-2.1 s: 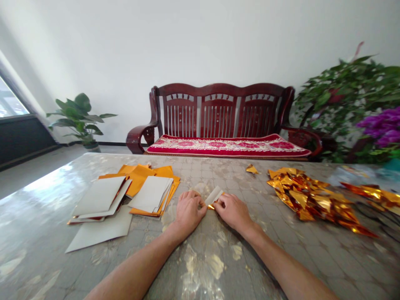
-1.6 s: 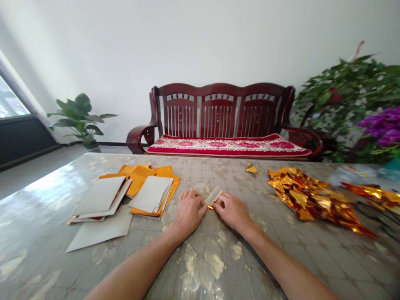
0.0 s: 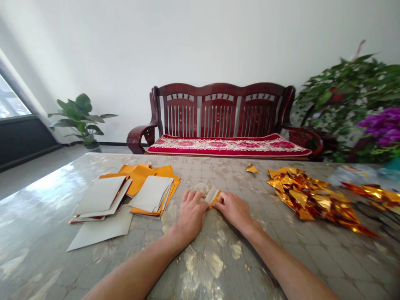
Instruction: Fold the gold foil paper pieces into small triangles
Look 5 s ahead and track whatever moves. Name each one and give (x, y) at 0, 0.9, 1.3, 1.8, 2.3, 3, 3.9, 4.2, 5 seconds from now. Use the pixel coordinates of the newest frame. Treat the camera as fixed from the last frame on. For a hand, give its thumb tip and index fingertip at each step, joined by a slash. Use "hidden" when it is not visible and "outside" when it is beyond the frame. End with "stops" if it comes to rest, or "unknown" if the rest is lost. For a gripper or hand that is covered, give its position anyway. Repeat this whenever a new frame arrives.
gold foil paper piece with white backing: (212, 199) (212, 203) (214, 207) (214, 209) (216, 210) (215, 212) (214, 213) (214, 213) (218, 214)
left hand: (207, 207)/(211, 209) (212, 210)/(210, 214) (214, 214)/(212, 217) (215, 218)/(213, 215) (215, 220)/(212, 214) (214, 219)/(213, 211) (214, 218)/(212, 209) (213, 218)/(212, 208) (217, 219)/(220, 216)
right hand: (214, 201)/(220, 204) (217, 204)/(219, 208) (221, 200)/(224, 201) (220, 201)/(220, 194) (221, 203)/(217, 203) (219, 204)/(214, 206) (217, 206)/(216, 211) stops

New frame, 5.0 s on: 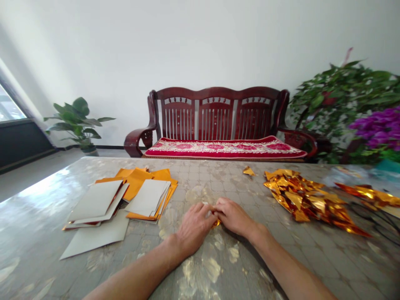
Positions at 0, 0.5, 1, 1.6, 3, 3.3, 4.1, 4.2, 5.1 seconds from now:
gold foil paper piece with white backing: (215, 217) (209, 209) (207, 209) (207, 209) (208, 207) (208, 207) (210, 209) (211, 211) (209, 212)
left hand: (215, 223)/(217, 220) (206, 220)/(206, 220) (207, 222)/(209, 220) (205, 225)/(212, 219) (206, 226)/(211, 224) (207, 225)/(214, 221) (208, 221)/(216, 223) (206, 214)/(212, 217) (201, 209)/(201, 208)
right hand: (216, 211)/(212, 217) (217, 211)/(212, 216) (216, 209)/(208, 207) (216, 207)/(214, 210) (220, 198)/(215, 200) (221, 202)/(217, 201) (216, 207)/(212, 199) (216, 207)/(212, 201) (216, 207)/(216, 208)

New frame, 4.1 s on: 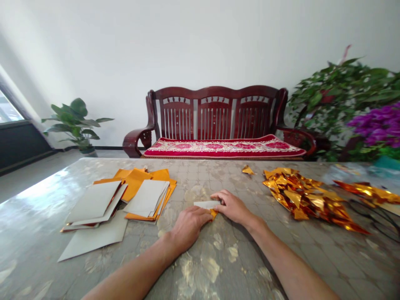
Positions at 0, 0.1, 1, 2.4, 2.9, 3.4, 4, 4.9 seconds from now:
gold foil paper piece with white backing: (209, 208) (210, 210) (208, 212) (209, 214) (208, 215) (207, 205) (208, 203) (208, 218)
left hand: (207, 220)/(215, 222) (205, 214)/(211, 217) (200, 209)/(200, 208) (201, 211)/(198, 213) (200, 211)/(196, 213) (198, 205)/(200, 207) (208, 217)/(205, 223) (204, 205)/(202, 213)
right hand: (216, 206)/(211, 199) (215, 206)/(211, 200) (215, 206)/(215, 207) (214, 210)/(216, 209) (217, 210)/(216, 208) (215, 201)/(214, 205) (211, 197)/(214, 208) (207, 207)/(211, 218)

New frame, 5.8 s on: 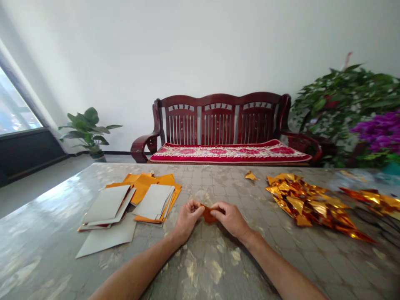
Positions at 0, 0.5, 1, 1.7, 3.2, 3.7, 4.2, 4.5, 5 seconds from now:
gold foil paper piece with white backing: (209, 213) (208, 207) stops
left hand: (205, 207)/(201, 210) (204, 205)/(200, 205) (203, 204)/(200, 207) stops
right hand: (212, 211)/(209, 213) (216, 208)/(213, 202) (218, 204)/(214, 203) (221, 203)/(218, 199) (221, 206)/(218, 205) (221, 205)/(219, 210) (221, 202)/(222, 211) (226, 196)/(219, 200) (218, 205)/(217, 197)

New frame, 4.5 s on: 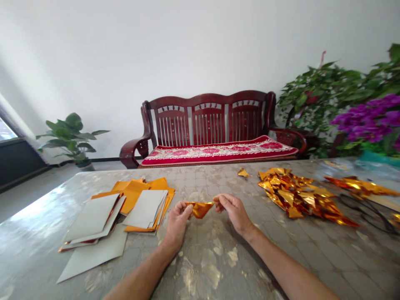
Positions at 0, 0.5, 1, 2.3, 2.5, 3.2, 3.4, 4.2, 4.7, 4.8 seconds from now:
gold foil paper piece with white backing: (201, 209) (200, 208) (203, 214) (205, 213) (204, 213) (204, 212) (204, 212) (203, 217) (206, 208) (206, 209)
left hand: (193, 205)/(190, 212) (194, 205)/(191, 211) (202, 213)/(206, 211) (202, 210)/(205, 206) (201, 209)/(204, 208) (201, 209)/(203, 212) (202, 209)/(203, 212) (203, 212)/(207, 214) (192, 201)/(201, 204) (196, 204)/(202, 205)
right hand: (219, 196)/(213, 201) (211, 206)/(210, 198) (207, 207)/(208, 197) (207, 206)/(205, 209) (207, 207)/(204, 210) (209, 206)/(205, 204) (208, 206)/(207, 210) (207, 208)/(206, 213) (215, 199)/(215, 206) (214, 200)/(214, 206)

